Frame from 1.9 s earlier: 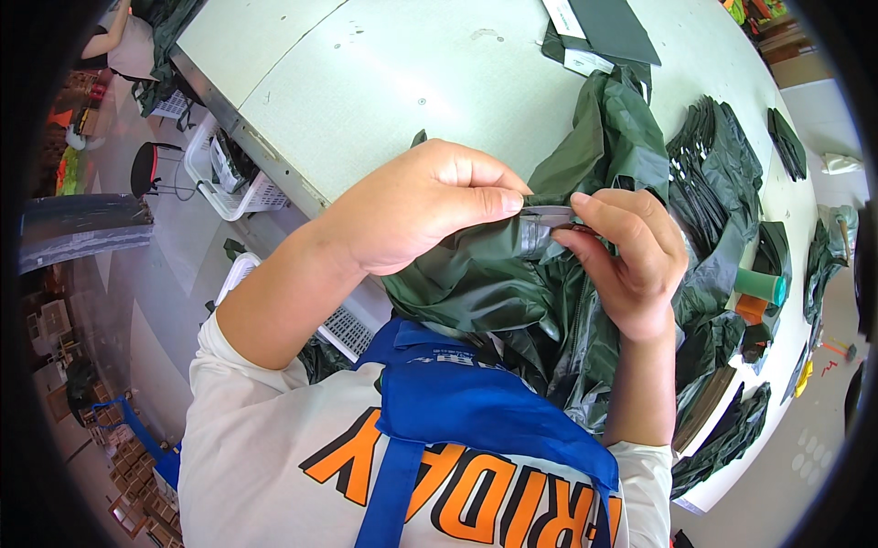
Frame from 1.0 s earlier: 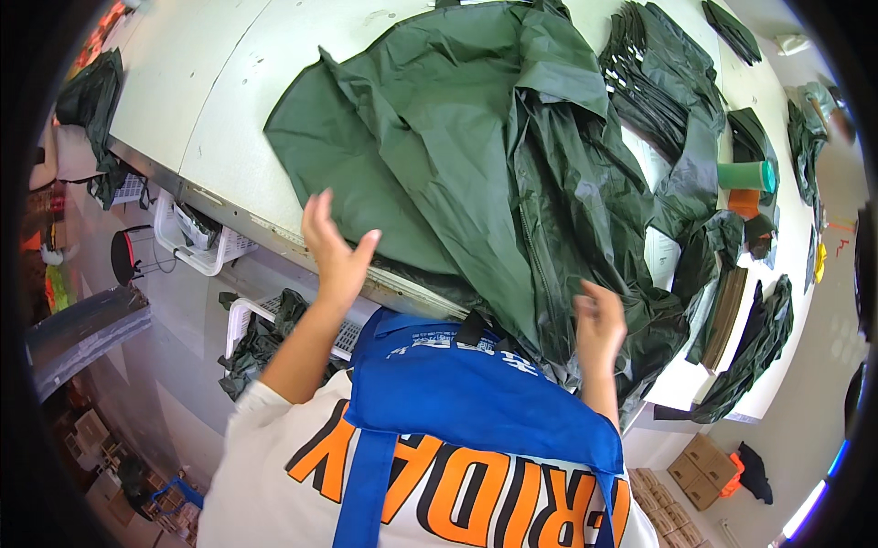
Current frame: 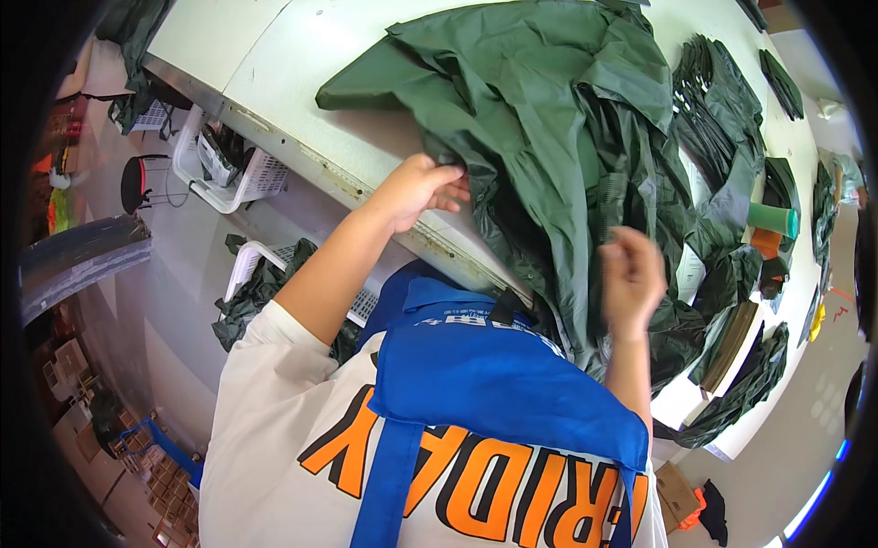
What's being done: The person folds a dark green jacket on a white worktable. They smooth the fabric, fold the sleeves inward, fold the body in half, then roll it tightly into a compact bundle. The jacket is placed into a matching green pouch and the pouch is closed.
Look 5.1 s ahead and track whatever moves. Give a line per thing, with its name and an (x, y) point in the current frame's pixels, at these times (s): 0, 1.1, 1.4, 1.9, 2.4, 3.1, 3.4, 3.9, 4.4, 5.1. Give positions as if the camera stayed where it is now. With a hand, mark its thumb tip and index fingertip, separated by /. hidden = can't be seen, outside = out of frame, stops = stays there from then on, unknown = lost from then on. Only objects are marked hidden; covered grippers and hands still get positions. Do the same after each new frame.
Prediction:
dark green jacket: (542, 151) (555, 164) (555, 166) (562, 166) (566, 160) (571, 159) (571, 159) (568, 164) (558, 164) (558, 166)
small metal thread snips: hidden (600, 208) (582, 221) (554, 243) (548, 235) (548, 234) (548, 233) (521, 283) (703, 298) (695, 233)
left hand: (461, 173)/(468, 173) (480, 187)/(504, 185) (477, 186)/(502, 187) (483, 188)/(512, 190) (488, 194)/(515, 197) (492, 195)/(516, 197) (489, 194)/(514, 196) (478, 189)/(503, 193) (472, 190)/(495, 189) (458, 194)/(480, 184)
right hand: (612, 249)/(623, 232) (578, 201)/(564, 209) (596, 246)/(594, 229) (537, 251)/(555, 235) (529, 244)/(551, 229) (530, 242)/(551, 230) (529, 241)/(550, 229) (509, 295)/(527, 268) (705, 319)/(705, 280) (690, 232)/(674, 236)

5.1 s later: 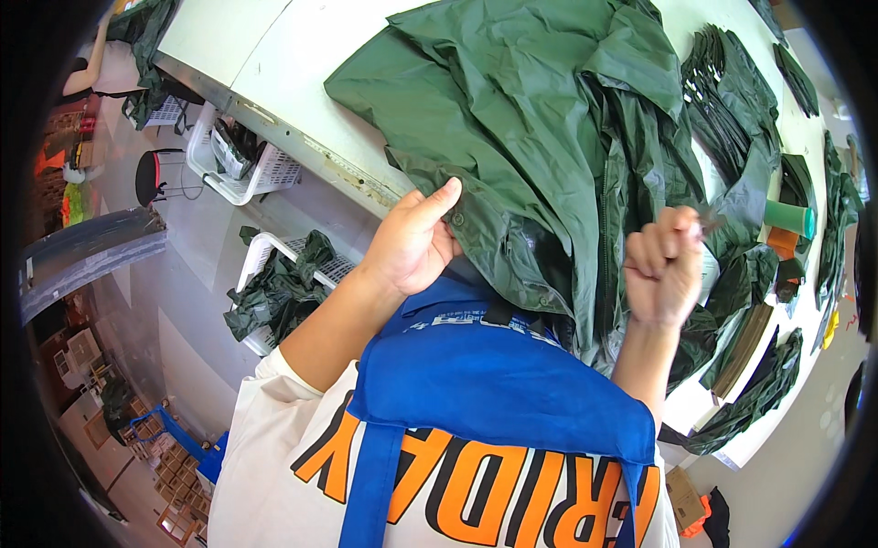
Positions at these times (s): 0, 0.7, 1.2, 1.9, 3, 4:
dark green jacket: (556, 151) (547, 153) (546, 158) (526, 155) (526, 160) (532, 151)
small metal thread snips: (704, 223) (592, 216) (516, 215) hidden (519, 249) (559, 242)
left hand: (449, 180)/(475, 170) (441, 181)/(462, 171) (429, 189)/(458, 183) (432, 190)/(467, 189) (423, 227)/(377, 170) (459, 212)/(446, 207)
right hand: (698, 222)/(680, 226) (827, 283)/(823, 289) (502, 223)/(504, 210) (547, 198)/(552, 185) (506, 258)/(519, 247) (545, 257)/(525, 226)

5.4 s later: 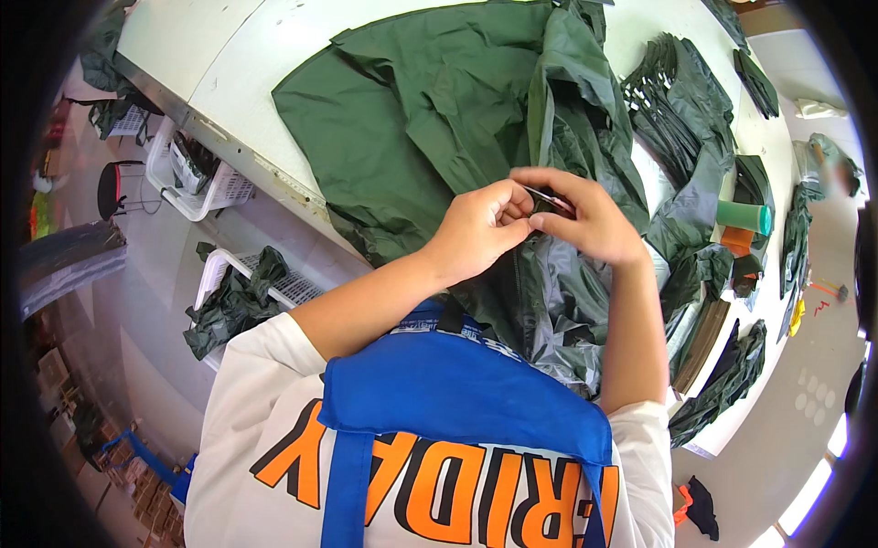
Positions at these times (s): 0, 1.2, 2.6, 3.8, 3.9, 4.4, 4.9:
dark green jacket: (501, 158) (504, 164) (515, 173) (531, 218) (525, 219) (556, 267) (543, 193)
small metal thread snips: (550, 200) (550, 242) (567, 255) hidden hidden hidden hidden
left hand: (526, 220)/(524, 212) (480, 235)/(471, 217) (525, 255)/(518, 246) (495, 258)/(498, 219) (492, 262)/(500, 229) (462, 230)/(482, 221) (446, 158)/(480, 95)
right hand: (542, 217)/(537, 187) (521, 262)/(513, 254) (551, 268)/(567, 251) (654, 335)/(652, 332) (653, 363)/(651, 362) (746, 453)/(757, 455) (615, 205)/(604, 199)

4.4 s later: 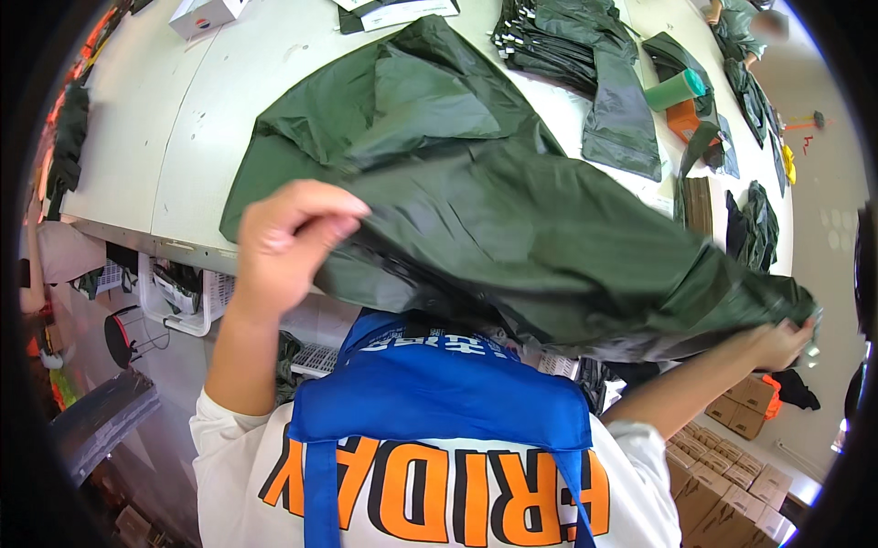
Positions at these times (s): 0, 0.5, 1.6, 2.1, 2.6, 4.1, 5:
dark green jacket: (480, 219) (418, 162) (463, 186) (423, 207) (416, 192) (402, 193) (353, 195)
small metal thread snips: hidden hidden hidden (561, 278) (558, 264) (436, 225) (471, 222)
left hand: (350, 222)/(355, 206) (327, 177)/(332, 118) (148, 67)/(164, 27) (257, 149)/(251, 115) (454, 242)/(453, 236) (337, 224)/(337, 219) (265, 237)/(263, 228)
right hand: (795, 307)/(806, 303) (492, 136)/(485, 138) (625, 293)/(626, 290) (550, 288)/(564, 273) (554, 270)/(559, 266) (437, 236)/(438, 227) (461, 231)/(476, 226)

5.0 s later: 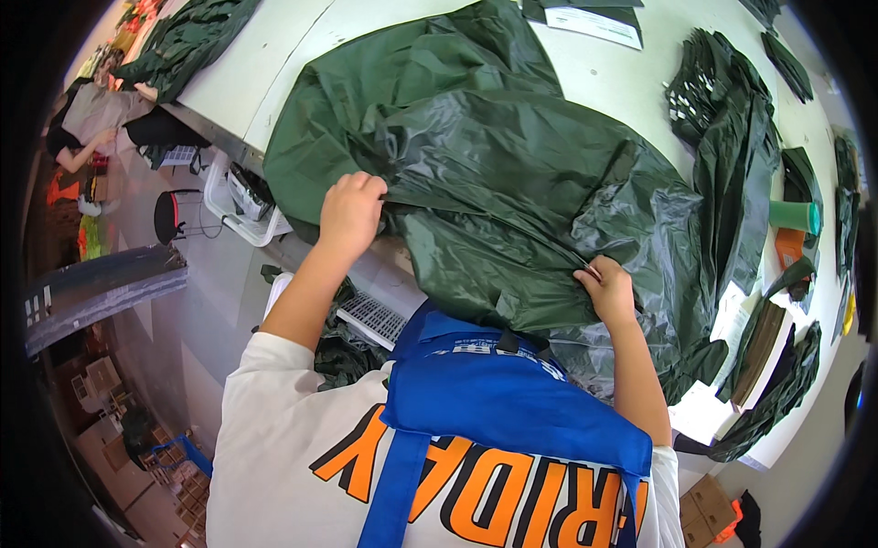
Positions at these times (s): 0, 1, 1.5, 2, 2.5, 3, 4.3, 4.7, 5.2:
dark green jacket: (494, 199) (481, 178) (476, 175) (477, 175) (517, 200) (567, 233) (474, 104) (471, 158) (541, 100)
small metal thread snips: (590, 270) (393, 244) (412, 237) (473, 230) hidden hidden (685, 397) (734, 428) hidden
left hand: (383, 203)/(385, 193) (406, 137)/(373, 123) (383, 148)/(375, 137) (409, 200)/(376, 166) (402, 221)/(386, 162) (226, 121)/(234, 110) outside (244, 19)/(265, 9) unknown
right hand: (579, 275)/(593, 275) (408, 246)/(402, 238) (423, 237)/(410, 224) (442, 219)/(448, 214) (644, 255)/(647, 250) (730, 381)/(723, 381) (697, 400)/(702, 389) (750, 430)/(758, 412) unknown

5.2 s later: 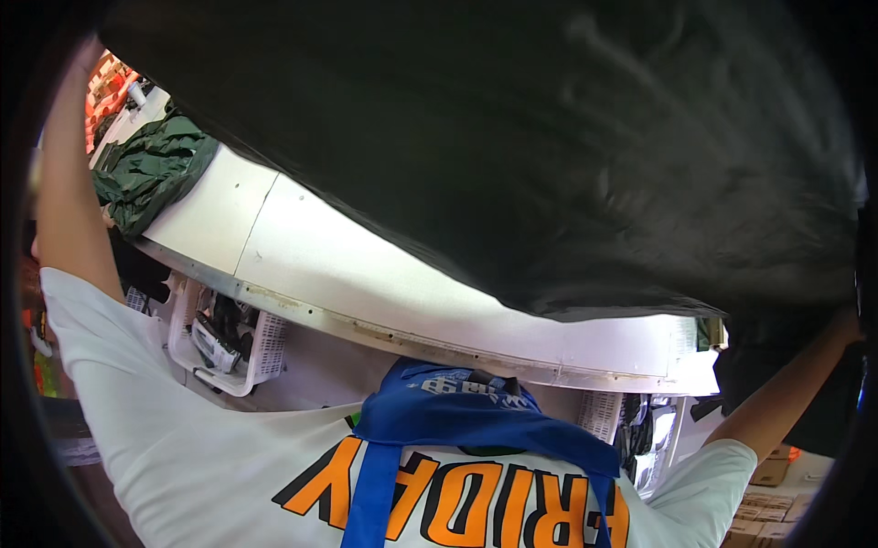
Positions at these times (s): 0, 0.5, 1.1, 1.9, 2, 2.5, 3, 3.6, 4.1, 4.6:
dark green jacket: (498, 197) (518, 163) (486, 222) (516, 185) (510, 173) (495, 208) (496, 188) (472, 239) (499, 238) (539, 262)

